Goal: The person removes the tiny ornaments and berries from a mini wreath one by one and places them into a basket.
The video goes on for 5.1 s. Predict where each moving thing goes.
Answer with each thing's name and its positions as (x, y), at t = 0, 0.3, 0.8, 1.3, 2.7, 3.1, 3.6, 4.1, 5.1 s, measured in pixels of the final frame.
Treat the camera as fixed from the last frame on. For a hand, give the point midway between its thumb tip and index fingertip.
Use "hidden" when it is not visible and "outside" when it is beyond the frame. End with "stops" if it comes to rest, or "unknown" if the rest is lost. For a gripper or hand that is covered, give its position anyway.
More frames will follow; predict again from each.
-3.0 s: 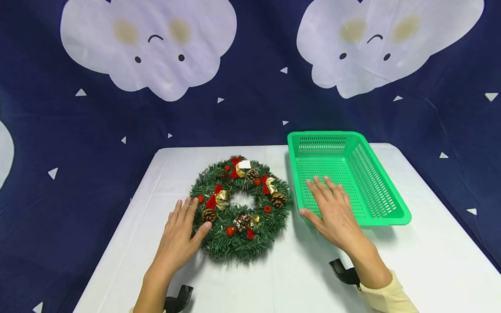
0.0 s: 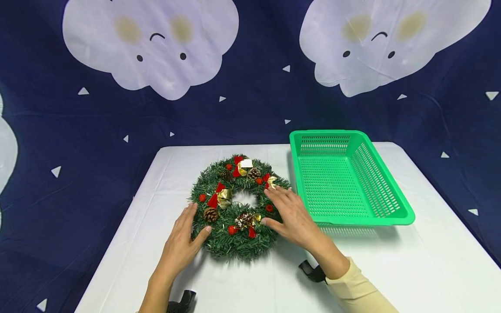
right hand: (264, 206) (262, 208) (256, 212) (249, 216) (243, 217) (242, 217) (241, 219) stops

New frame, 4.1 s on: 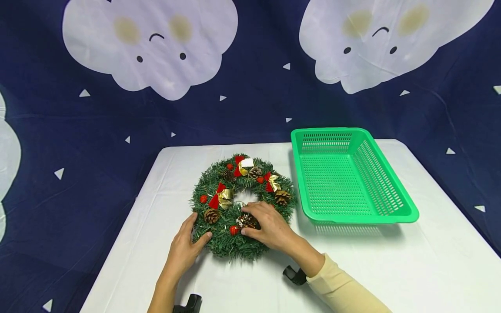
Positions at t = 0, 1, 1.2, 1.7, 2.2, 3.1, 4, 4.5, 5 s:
white-tipped pine cone: (247, 221) (247, 222) (247, 221) (250, 216) (253, 209) (266, 198) (279, 186) (289, 182) (299, 183)
right hand: (242, 221) (242, 222) (242, 221) (244, 216) (250, 209) (261, 198) (276, 186) (286, 181) (297, 181)

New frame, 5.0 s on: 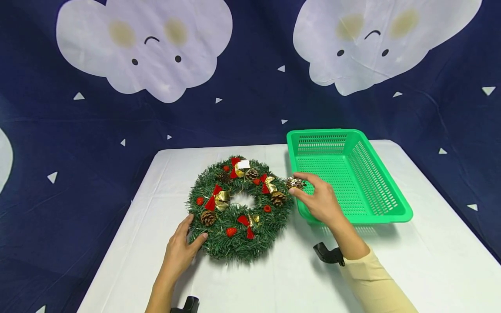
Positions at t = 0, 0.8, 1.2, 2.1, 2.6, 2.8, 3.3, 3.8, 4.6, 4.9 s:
white-tipped pine cone: (295, 183) (310, 184) (315, 182) (327, 178) (326, 180) (326, 181) (328, 183) (328, 185) (329, 207) (329, 207)
right hand: (293, 182) (311, 181) (316, 179) (323, 179) (322, 180) (323, 181) (323, 183) stops

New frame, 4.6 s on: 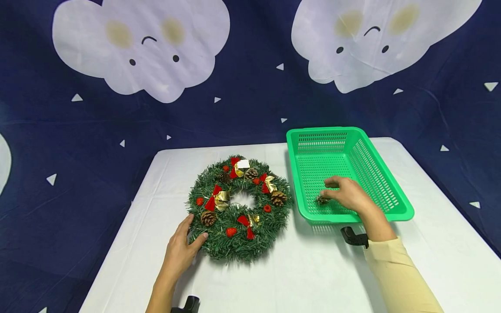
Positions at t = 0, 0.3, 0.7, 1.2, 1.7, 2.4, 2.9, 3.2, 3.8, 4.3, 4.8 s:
right hand: (323, 187) (323, 185) (323, 182) (321, 180) (316, 179) (310, 179) (305, 180) (300, 181) (289, 184) (280, 186) (277, 188)

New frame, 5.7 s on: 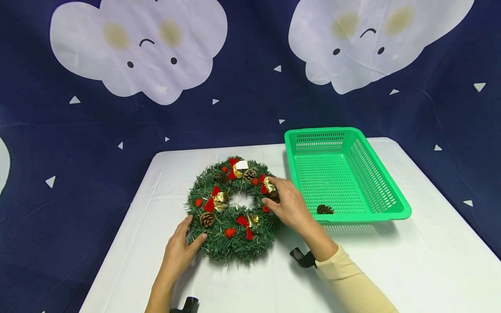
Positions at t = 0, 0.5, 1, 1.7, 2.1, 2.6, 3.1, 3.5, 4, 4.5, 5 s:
golden brown pine cone: (274, 197) (274, 197) (275, 197) (277, 200) (276, 201) (272, 199) (266, 193) (269, 189) (283, 184) (298, 178) (306, 179)
right hand: (266, 189) (266, 190) (274, 191) (278, 195) (277, 197) (271, 195) (266, 192) (270, 189) (284, 184) (298, 179) (306, 179)

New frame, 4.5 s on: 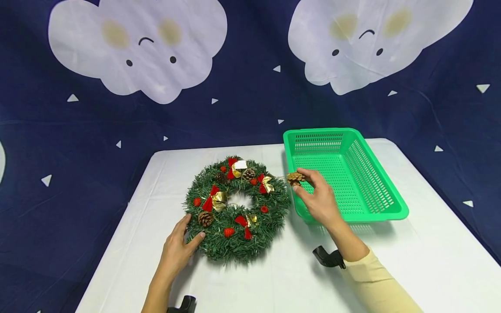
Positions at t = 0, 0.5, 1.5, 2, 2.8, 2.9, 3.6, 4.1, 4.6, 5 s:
golden brown pine cone: (296, 178) (305, 180) (315, 182) (317, 186) (322, 187) (322, 187) (310, 197) stops
right hand: (296, 179) (304, 179) (315, 182) (315, 186) (319, 187) (320, 187) (319, 185) (316, 179) (308, 176) (301, 174)

